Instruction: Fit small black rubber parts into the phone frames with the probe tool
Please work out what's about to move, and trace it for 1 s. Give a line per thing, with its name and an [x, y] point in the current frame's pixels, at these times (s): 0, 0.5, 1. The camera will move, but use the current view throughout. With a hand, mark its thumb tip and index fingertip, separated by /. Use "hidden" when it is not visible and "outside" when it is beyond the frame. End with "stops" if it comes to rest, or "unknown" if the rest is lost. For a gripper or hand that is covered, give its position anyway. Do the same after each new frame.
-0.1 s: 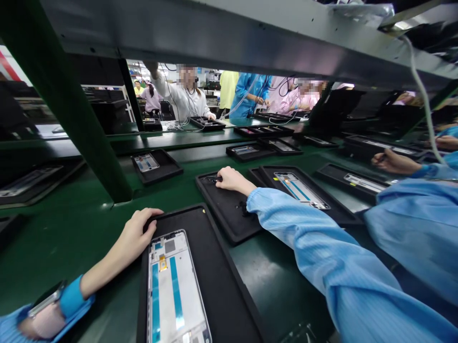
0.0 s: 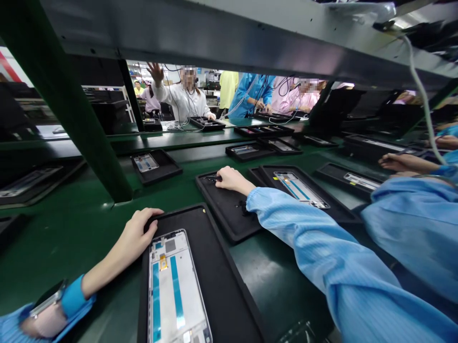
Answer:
black probe tool: [213, 177] [172, 226] [174, 214]
small black rubber part: [218, 181] [169, 218] [160, 219]
left hand: [158, 220]/[163, 215] [169, 217]/[172, 223] [163, 224]/[164, 221]
right hand: [219, 182]/[220, 181] [169, 222]/[170, 220] [169, 221]/[163, 218]

